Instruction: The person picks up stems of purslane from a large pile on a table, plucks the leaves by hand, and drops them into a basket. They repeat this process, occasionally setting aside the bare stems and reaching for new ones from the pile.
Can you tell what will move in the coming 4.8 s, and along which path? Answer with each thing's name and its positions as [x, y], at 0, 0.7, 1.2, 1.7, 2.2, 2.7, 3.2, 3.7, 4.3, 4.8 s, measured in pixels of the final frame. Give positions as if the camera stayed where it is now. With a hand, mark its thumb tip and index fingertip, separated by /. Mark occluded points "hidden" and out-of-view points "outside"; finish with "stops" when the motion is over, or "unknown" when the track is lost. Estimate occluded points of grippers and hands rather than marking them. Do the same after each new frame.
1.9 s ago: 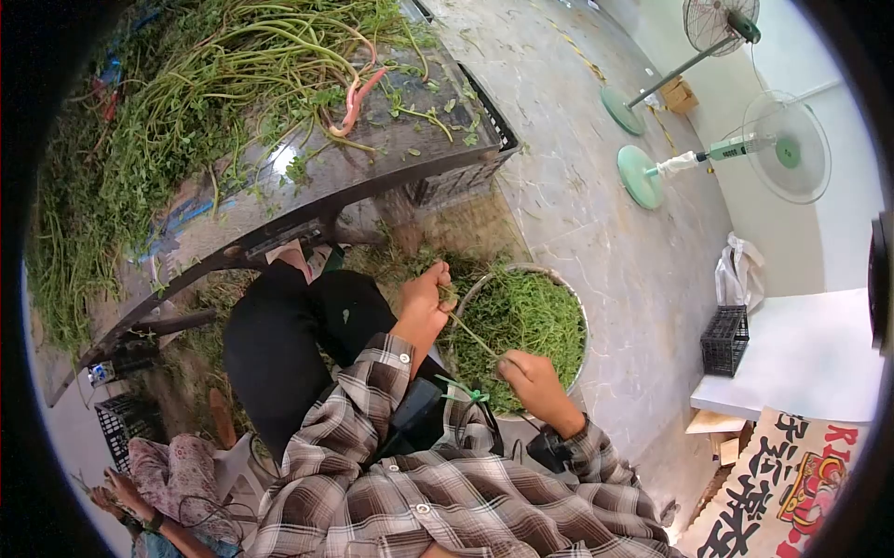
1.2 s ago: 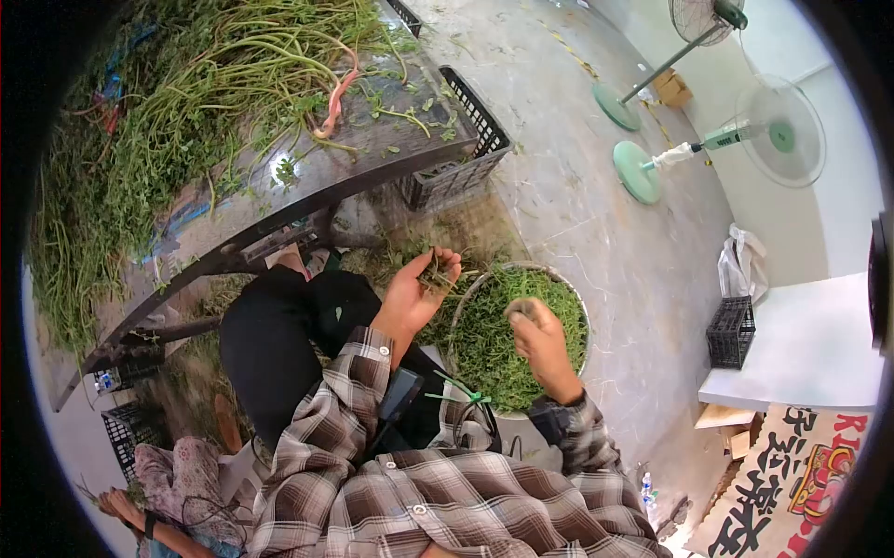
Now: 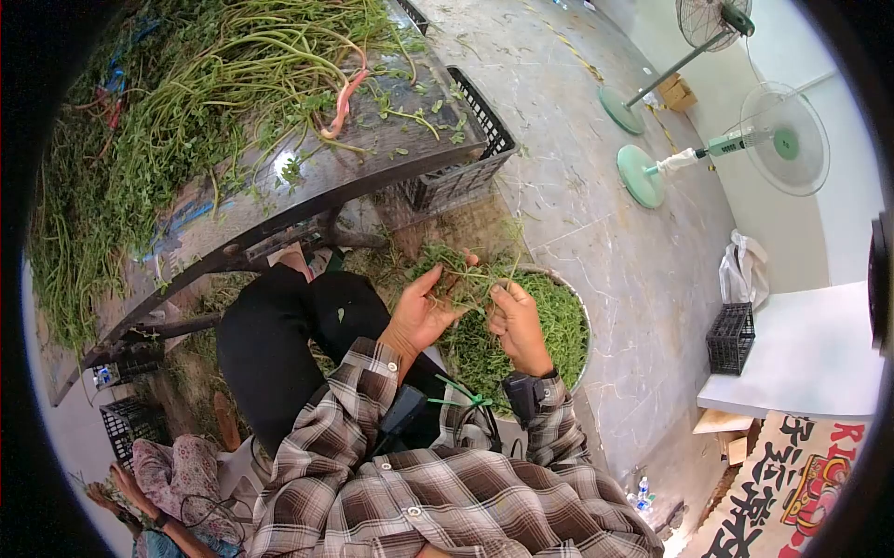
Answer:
leafy purslane sprig: [465, 278] [468, 280] [466, 281] [492, 305] [541, 348] hidden hidden hidden hidden hidden
purslane stem with pink root: [342, 103] [342, 103] [342, 103] [342, 103] [342, 103] [342, 103] [342, 103] [342, 103] [342, 103] [319, 81]
left hand: [438, 265]/[464, 255] [438, 271]/[451, 271] [450, 280]/[456, 280] [500, 327]/[498, 328] [534, 371]/[528, 358] [499, 304]/[505, 304] [472, 291]/[478, 299] [480, 297]/[476, 248] [153, 120]/[161, 89] [161, 146]/[169, 119]
right hand: [495, 287]/[493, 287] [495, 287]/[490, 281] [488, 289]/[486, 277] [500, 319]/[495, 306] [557, 347]/[557, 343] [509, 341]/[503, 347] [516, 366]/[517, 377] [553, 237]/[555, 225] [447, 21]/[433, 20] [310, 96]/[302, 96]

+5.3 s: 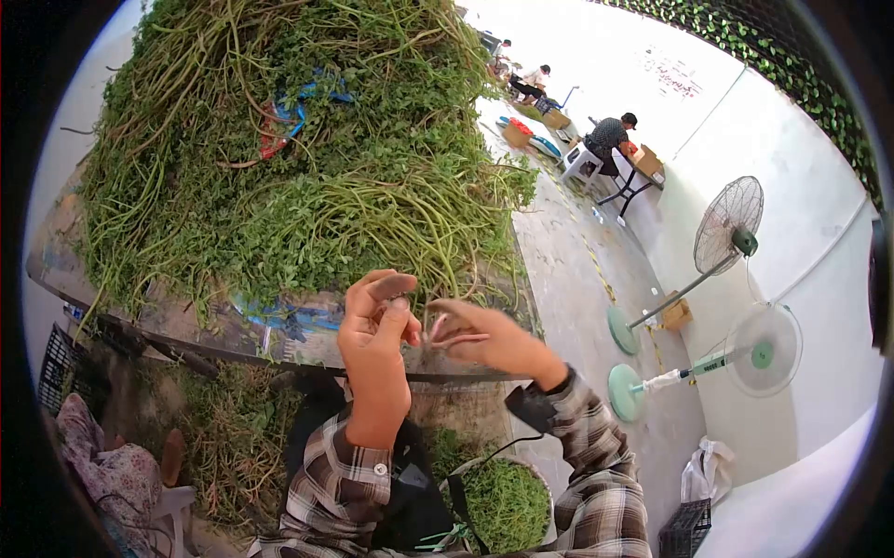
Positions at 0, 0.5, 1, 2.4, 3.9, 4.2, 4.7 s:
leafy purslane stalk with dark end: [511, 184] [511, 184] [503, 214] [509, 208] hidden hidden hidden
left hand: [400, 301]/[405, 281] [405, 301]/[401, 274] [411, 303]/[413, 279] [408, 301]/[417, 297] [382, 301]/[394, 290] [392, 301]/[404, 289] [411, 302]/[416, 286]
right hand: [451, 342]/[435, 317] [509, 196]/[509, 194] [507, 199]/[501, 202] [505, 233]/[501, 200] [459, 181]/[440, 179] [499, 337]/[496, 289] [444, 365]/[430, 343]

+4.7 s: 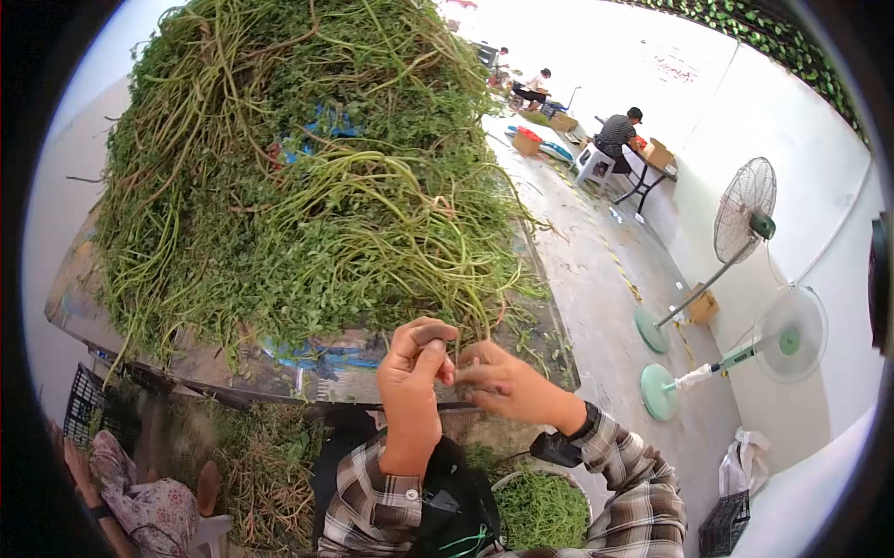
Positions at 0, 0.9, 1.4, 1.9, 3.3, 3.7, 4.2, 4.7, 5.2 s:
purslane stem with pink root: [472, 365] [504, 347] stops
long branched purslane stem: hidden [408, 195] [393, 205] [395, 238] [412, 107] [535, 42] [519, 78] [511, 84] [547, 85]
left hand: [437, 340]/[442, 325] [413, 341]/[417, 324] [408, 343]/[419, 333] [402, 343]/[412, 332] [405, 344]/[416, 335] [406, 344]/[411, 328] [417, 345]/[424, 331] stops
right hand: [475, 394]/[459, 374] [562, 289]/[547, 280] [401, 232]/[399, 209] [416, 238]/[417, 236] [422, 119]/[429, 131] [549, 5]/[534, 15] [546, 43]/[532, 54] [536, 53]/[523, 65] [562, 50]/[548, 61]

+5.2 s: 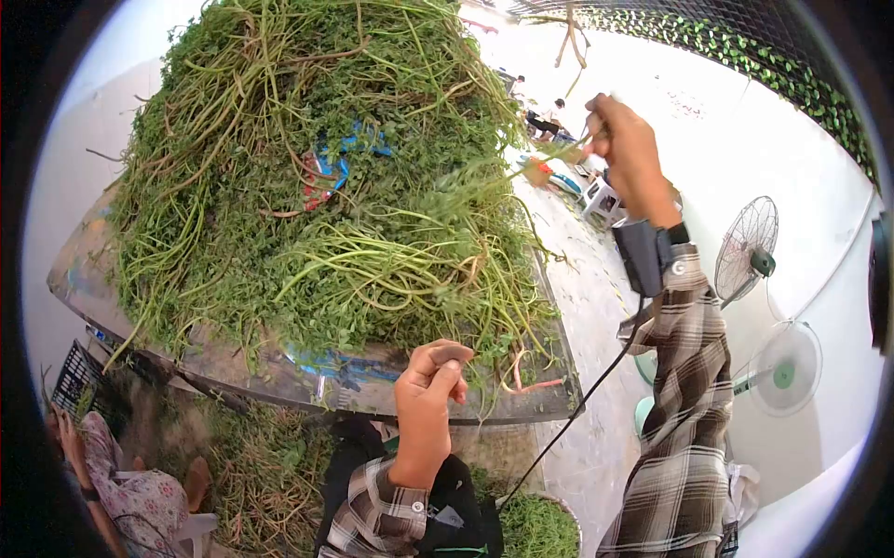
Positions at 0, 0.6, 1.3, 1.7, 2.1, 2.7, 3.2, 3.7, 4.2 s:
long branched purslane stem: [590, 137] [747, 166] [621, 414] [543, 425] [536, 430] [530, 431] [566, 405] [579, 431] [553, 404]
left hand: [454, 363]/[464, 353] [462, 363]/[472, 355] [538, 399]/[546, 383] [542, 398]/[552, 385] [537, 393]/[552, 385] [536, 399]/[538, 401] [547, 403]/[546, 428] [519, 398]/[518, 432] [517, 396]/[523, 404]
right hand: [601, 102]/[587, 111] [772, 155]/[753, 147] [621, 405]/[612, 422] [537, 436]/[536, 438] [544, 440]/[531, 425] [526, 444]/[528, 442] [568, 413]/[571, 402] [602, 393]/[595, 375] [542, 410]/[540, 404]

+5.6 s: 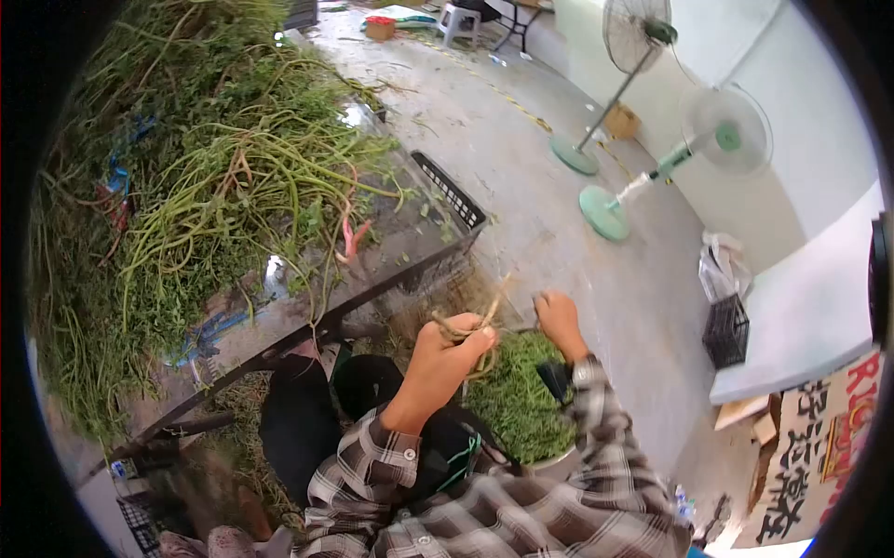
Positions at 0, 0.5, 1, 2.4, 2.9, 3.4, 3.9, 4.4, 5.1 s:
long branched purslane stem: [534, 310] [529, 239] [566, 275] [405, 279] [390, 274] [354, 281] [313, 283] [291, 259] [153, 335]
left hand: [487, 325]/[493, 335] [470, 310]/[475, 319] [458, 329]/[449, 329] [416, 294]/[425, 287] [399, 293]/[413, 288] [359, 288]/[372, 299] [289, 277]/[321, 284] [315, 293]/[357, 316] [147, 335]/[189, 349]
right hand: [528, 300]/[534, 305] [530, 224]/[531, 228] [594, 236]/[585, 234] [433, 330]/[421, 313] [415, 326]/[408, 312] [378, 340]/[372, 334] [392, 361]/[393, 365] [370, 363]/[355, 358] [480, 351]/[476, 364]

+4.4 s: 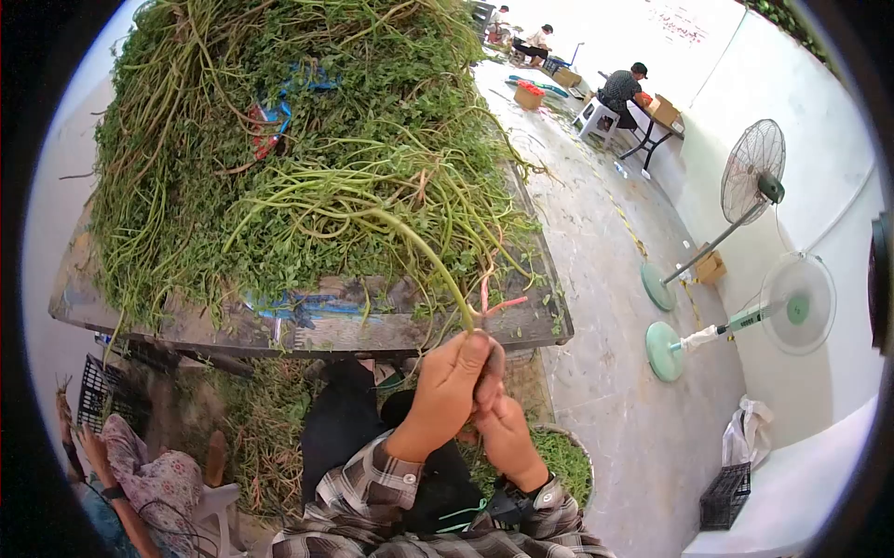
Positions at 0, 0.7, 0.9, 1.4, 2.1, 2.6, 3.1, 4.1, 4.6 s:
long branched purslane stem: [455, 296] [316, 294] [326, 314] [365, 339] [562, 377] [598, 430] [596, 363] hidden hidden
left hand: [485, 338]/[499, 369] [309, 290]/[348, 326] [305, 294]/[343, 326] [340, 290]/[364, 319] [554, 402]/[540, 415] [561, 435]/[560, 420] [402, 305]/[414, 284] [368, 298]/[378, 279] [359, 296]/[375, 281]
right hand: [473, 407]/[460, 397] [545, 432]/[535, 442] [588, 418]/[578, 431] [607, 455]/[599, 461] [618, 439]/[605, 438] [602, 426]/[591, 433] [581, 373]/[578, 373] [569, 355]/[557, 351] [512, 251]/[509, 227]

